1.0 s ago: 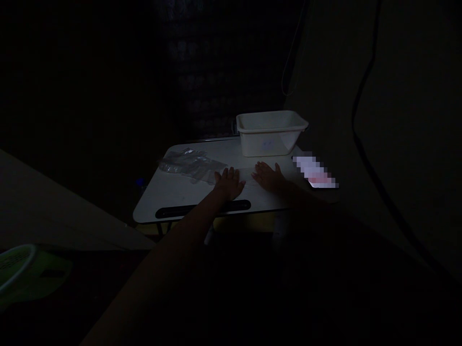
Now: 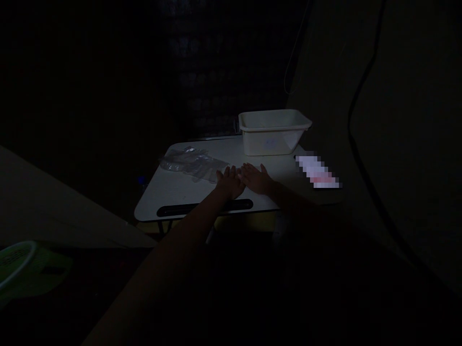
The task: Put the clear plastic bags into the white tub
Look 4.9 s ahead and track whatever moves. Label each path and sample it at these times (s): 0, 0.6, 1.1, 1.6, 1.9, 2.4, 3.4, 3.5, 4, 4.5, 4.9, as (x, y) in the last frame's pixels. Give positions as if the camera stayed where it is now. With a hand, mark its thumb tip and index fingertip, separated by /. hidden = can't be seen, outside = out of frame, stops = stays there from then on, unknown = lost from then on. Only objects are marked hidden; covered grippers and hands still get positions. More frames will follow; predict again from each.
right hand: (241, 177)/(240, 170) (256, 175)/(256, 166) (258, 171)/(260, 164) (245, 177)/(244, 170) (253, 175)/(253, 166) (264, 173)/(264, 165) (261, 175)/(259, 167) (263, 174)/(262, 166) (246, 172)/(246, 164) (253, 174)/(252, 167) (261, 173)/(261, 165)

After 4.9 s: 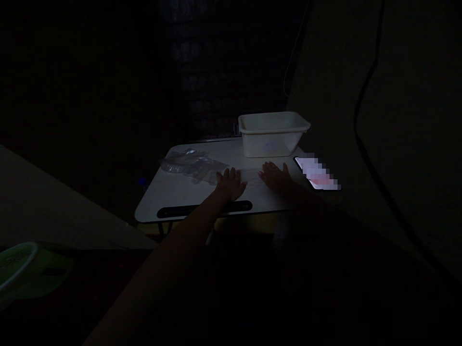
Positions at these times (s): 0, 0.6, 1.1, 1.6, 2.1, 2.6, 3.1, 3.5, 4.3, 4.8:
right hand: (260, 174)/(260, 167) (240, 178)/(238, 172) (255, 176)/(253, 168) (261, 174)/(261, 167) (240, 175)/(240, 169) (254, 176)/(253, 169) (259, 173)/(260, 166) (239, 177)/(238, 171) (258, 171)/(260, 165) (243, 178)/(242, 172)

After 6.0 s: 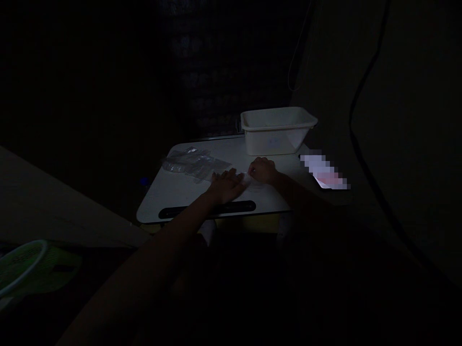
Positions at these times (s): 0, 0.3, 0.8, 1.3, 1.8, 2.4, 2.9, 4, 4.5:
clear plastic bag: (248, 181) (245, 178) (248, 180) (253, 169) (246, 173) (245, 176) (247, 175) stops
left hand: (244, 183)/(243, 175) (231, 173)/(230, 167) (234, 169)/(238, 168) (240, 181)/(242, 180) (249, 185)/(244, 173) (244, 184)/(241, 171) (247, 184)/(240, 172) unknown
right hand: (249, 172)/(250, 173) (255, 171)/(253, 173) (261, 173)/(257, 174) (275, 178)/(268, 172) (241, 174)/(238, 166) (239, 180)/(238, 173) (255, 175)/(253, 167) (255, 175)/(253, 167) (260, 171)/(258, 165)

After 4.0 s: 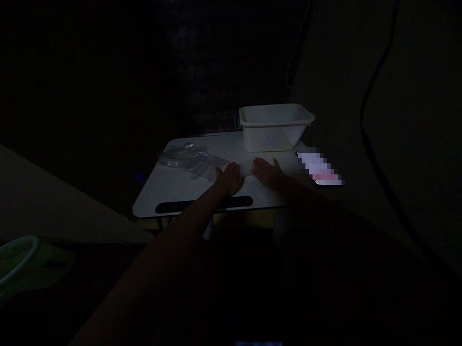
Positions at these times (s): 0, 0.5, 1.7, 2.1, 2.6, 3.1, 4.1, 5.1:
right hand: (253, 171)/(251, 164) (258, 167)/(255, 161) (257, 166)/(255, 160) (241, 174)/(240, 166) (261, 171)/(257, 166) (254, 167)/(251, 160) (266, 170)/(263, 166) (259, 171)/(256, 166)

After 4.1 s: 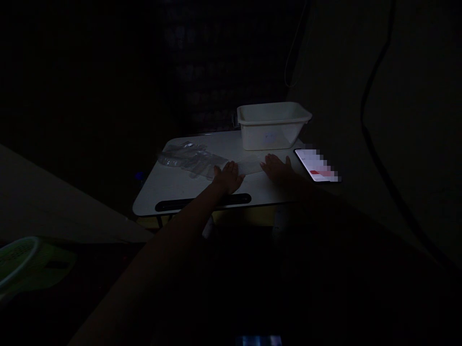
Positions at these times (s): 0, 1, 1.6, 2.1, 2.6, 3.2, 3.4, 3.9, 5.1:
right hand: (264, 168)/(261, 164) (257, 169)/(254, 164) (239, 169)/(239, 162) (257, 169)/(255, 164) (243, 168)/(241, 162) (251, 166)/(251, 162) (253, 163)/(254, 158) (244, 168)/(244, 161) (255, 168)/(253, 163)

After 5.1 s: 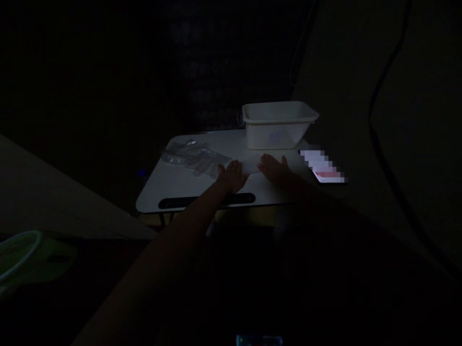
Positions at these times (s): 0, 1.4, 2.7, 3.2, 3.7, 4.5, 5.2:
right hand: (260, 167)/(257, 163) (262, 166)/(260, 161) (264, 165)/(262, 161) (244, 167)/(243, 160) (253, 166)/(252, 160) (241, 167)/(240, 160) (261, 163)/(260, 157)

